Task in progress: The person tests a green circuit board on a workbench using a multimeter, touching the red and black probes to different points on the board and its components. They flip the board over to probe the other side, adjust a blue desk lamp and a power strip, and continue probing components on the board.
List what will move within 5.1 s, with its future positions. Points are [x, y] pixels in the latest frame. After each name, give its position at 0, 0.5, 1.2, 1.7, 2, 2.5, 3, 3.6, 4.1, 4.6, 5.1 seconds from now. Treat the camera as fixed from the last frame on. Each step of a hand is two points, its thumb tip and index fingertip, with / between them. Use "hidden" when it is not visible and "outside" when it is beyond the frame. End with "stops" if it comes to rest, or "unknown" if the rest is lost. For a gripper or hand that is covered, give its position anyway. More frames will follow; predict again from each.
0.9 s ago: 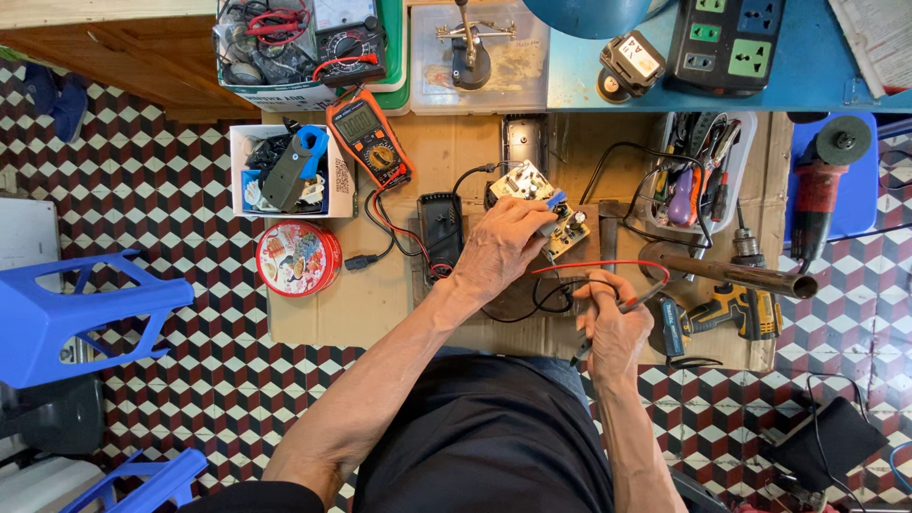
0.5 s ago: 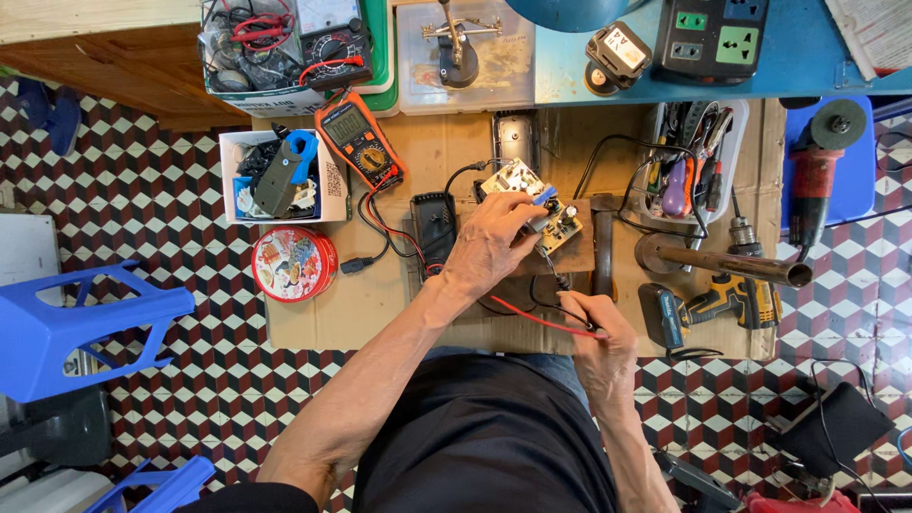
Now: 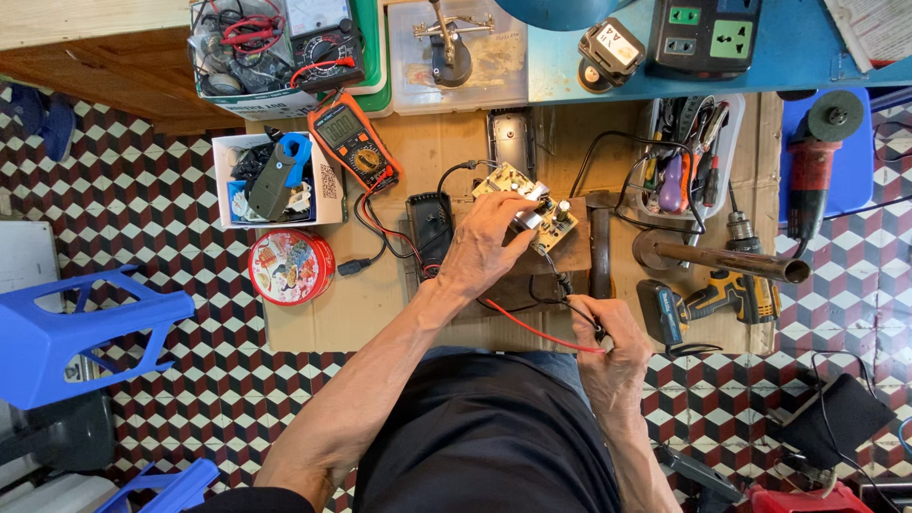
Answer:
green circuit board: [526, 207] [518, 205] [503, 208] [507, 212] [494, 190] [529, 193] [488, 203] [510, 234] stops
multimeter probe with red lead: [586, 319] [626, 293] [599, 295] [599, 300] [538, 358] [542, 349] [545, 368] [513, 350] [328, 268] [297, 278] hidden
multimeter probe with black lead: [584, 352] [587, 358] hidden hidden hidden hidden [547, 352] [514, 335] [417, 305] [431, 302] [431, 302]
blue desk lamp: [560, 10] [560, 10] [560, 10] [560, 10] [560, 10] [560, 10] [560, 10] [560, 10] [560, 10] [560, 10] outside
left hand: [529, 234]/[531, 206] [522, 240]/[512, 205] [521, 236]/[510, 205] [525, 240]/[516, 212] [514, 222]/[501, 198] [531, 232]/[518, 203] [466, 234]/[482, 215] [472, 263]/[487, 251] [343, 279]/[329, 295] [480, 76]/[441, 3] outside
right hand: [575, 309]/[577, 294] [577, 280]/[568, 271] [555, 287]/[544, 278] [553, 290]/[546, 280] [527, 341]/[526, 317] [557, 354]/[547, 334] [552, 367]/[540, 342] [518, 348]/[511, 330] [442, 349]/[436, 305] [618, 207]/[630, 188] [589, 59]/[620, 8]

